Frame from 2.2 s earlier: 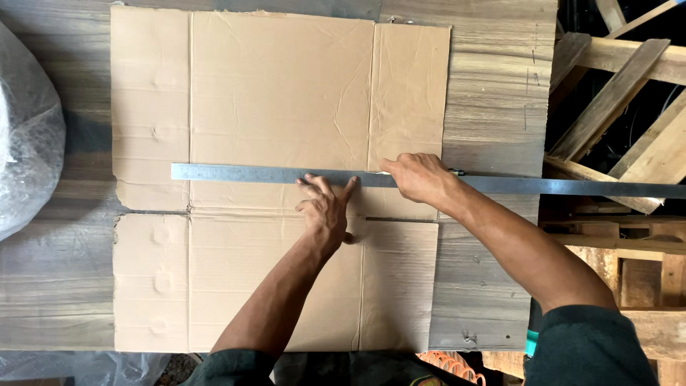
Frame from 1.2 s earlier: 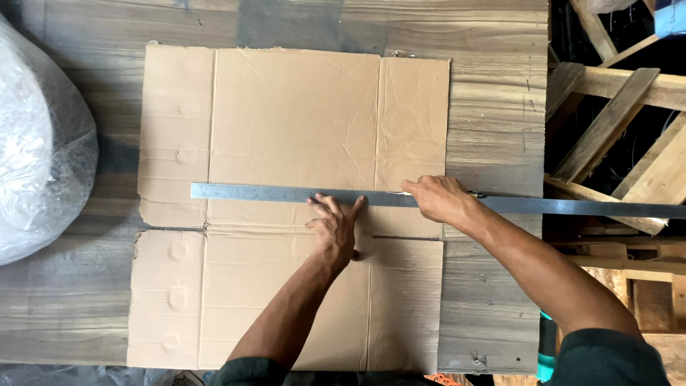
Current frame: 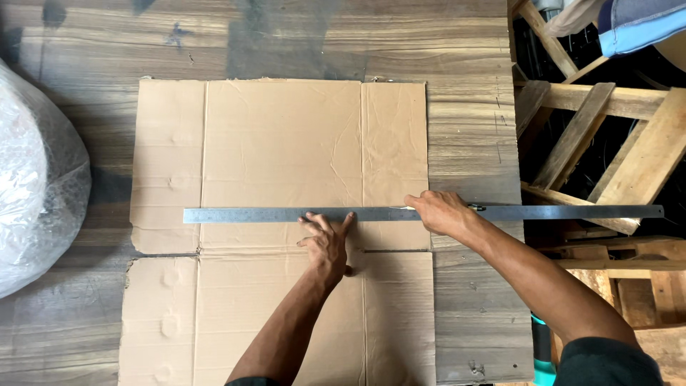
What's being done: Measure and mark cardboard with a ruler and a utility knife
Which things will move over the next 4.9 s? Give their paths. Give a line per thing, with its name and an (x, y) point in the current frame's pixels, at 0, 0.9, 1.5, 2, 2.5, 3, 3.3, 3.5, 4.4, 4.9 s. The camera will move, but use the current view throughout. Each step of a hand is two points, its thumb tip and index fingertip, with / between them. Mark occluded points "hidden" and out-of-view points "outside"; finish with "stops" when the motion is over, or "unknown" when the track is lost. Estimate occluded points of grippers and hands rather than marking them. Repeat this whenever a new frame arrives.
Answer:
flattened brown cardboard box: (281, 232) (281, 232) (281, 232) (270, 243) (276, 247) (279, 244) (290, 245) (307, 250) (258, 258) (171, 281)
long steel ruler: (422, 213) (434, 224) (393, 231) (350, 256) (316, 299) (266, 314) (261, 326) (251, 337) (246, 382) outside
yellow and black utility knife: (444, 208) (385, 259) (294, 247) (285, 260) (234, 280) (155, 295) (146, 314) (124, 328) (146, 247) (83, 270)
left hand: (347, 254)/(356, 213) (355, 294)/(341, 238) (189, 259)/(148, 245) (152, 258)/(130, 248) (154, 251)/(150, 246) (161, 250)/(155, 233) (170, 241)/(174, 242) (186, 233)/(191, 237) (112, 229)/(118, 243) outside
right hand: (426, 208)/(411, 209) (370, 252)/(367, 228) (278, 248)/(275, 225) (262, 254)/(276, 253) (198, 273)/(220, 272) (104, 294)/(142, 285) (80, 315)/(125, 301) (64, 326)/(114, 314) (110, 239)/(139, 237) (40, 250)/(83, 252)

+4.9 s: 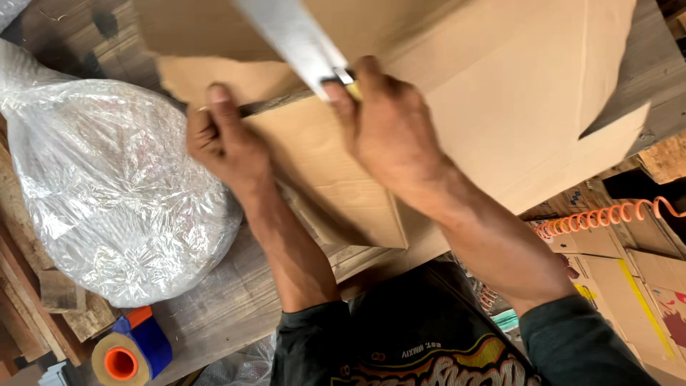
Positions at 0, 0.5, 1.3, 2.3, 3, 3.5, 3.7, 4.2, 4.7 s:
flattened brown cardboard box: (429, 75) (428, 82) (424, 98) (464, 86) (438, 90) (437, 96) (439, 89) (446, 66) (442, 61)
long steel ruler: (429, 182) (397, 174) (441, 228) (473, 223) (478, 229) (461, 216) (458, 208) (414, 179) (392, 164)
yellow and black utility knife: (360, 96) (310, 151) (405, 209) (453, 185) (446, 194) (429, 180) (426, 170) (380, 138) (377, 132)
left hand: (214, 94)/(233, 124) (196, 147)/(210, 159) (269, 136)/(269, 143) (315, 106)/(303, 100) (302, 131)/(273, 141) (362, 135)/(324, 115) (363, 126)/(327, 103) (349, 103)/(312, 83) (317, 74)/(297, 58)
right hand: (326, 90)/(349, 86) (291, 154)/(312, 143) (386, 203)/(405, 201) (437, 185)/(450, 181) (430, 192)/(443, 190) (413, 177)/(430, 167) (408, 165)/(426, 158) (360, 142)/(379, 133) (358, 132)/(362, 114)

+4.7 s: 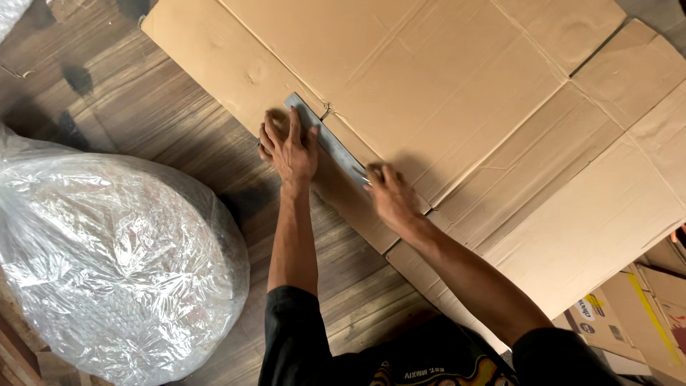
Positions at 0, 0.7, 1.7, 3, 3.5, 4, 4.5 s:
long steel ruler: (402, 223) (406, 224) (399, 225) (424, 248) (429, 246) (424, 239) (426, 238)
yellow and black utility knife: (384, 189) (408, 217) (408, 216) (456, 285) stops
left hand: (316, 127)/(292, 109) (311, 122)/(291, 105) (322, 136)/(316, 127) (405, 233)/(385, 196) (424, 246)/(391, 200) (426, 242)/(390, 197) (431, 240)/(389, 196)
right hand: (364, 189)/(367, 169) (381, 214)/(379, 190) (379, 214)/(378, 190) (434, 276)/(437, 256) (448, 273)/(442, 259) stops

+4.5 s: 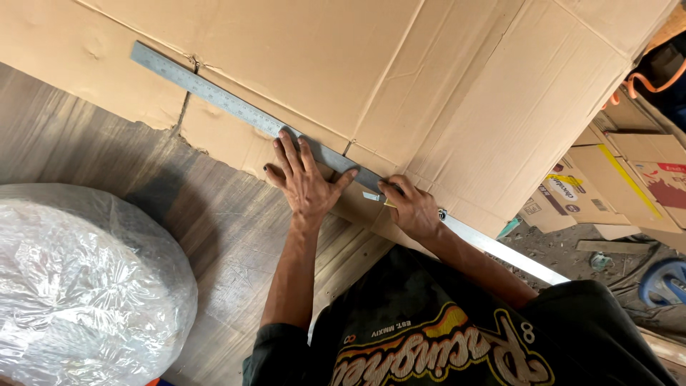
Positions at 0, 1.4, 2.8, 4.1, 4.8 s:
left hand: (358, 172)/(302, 139) (359, 176)/(304, 140) (361, 176)/(302, 143) (361, 177)/(315, 137) (359, 177)/(315, 137)

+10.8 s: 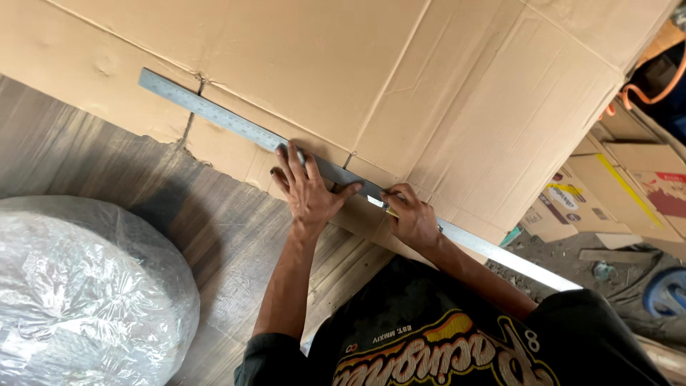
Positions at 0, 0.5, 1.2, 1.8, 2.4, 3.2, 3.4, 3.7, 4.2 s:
long steel ruler: (367, 187) (367, 184) (330, 171) (314, 165) (309, 165) (313, 166) (312, 166) (312, 165) (296, 160)
yellow and black utility knife: (402, 217) (404, 208) (271, 110) (202, 74) (188, 77) (184, 78) (182, 77) (192, 80) (198, 85)
left hand: (361, 186)/(308, 150) (286, 151)/(256, 123) (262, 135)/(207, 95) (260, 136)/(183, 84) (258, 136)/(182, 84) (263, 136)/(182, 85) (263, 134)/(184, 87) (262, 134)/(184, 88) (250, 135)/(184, 86)
right hand: (388, 208)/(381, 197) (385, 204)/(383, 195) (270, 116)/(261, 106) (192, 76)/(200, 71) (175, 79)/(192, 83) (171, 84)/(196, 89) (171, 84)/(196, 90) (175, 86)/(200, 92) (182, 90)/(207, 98)

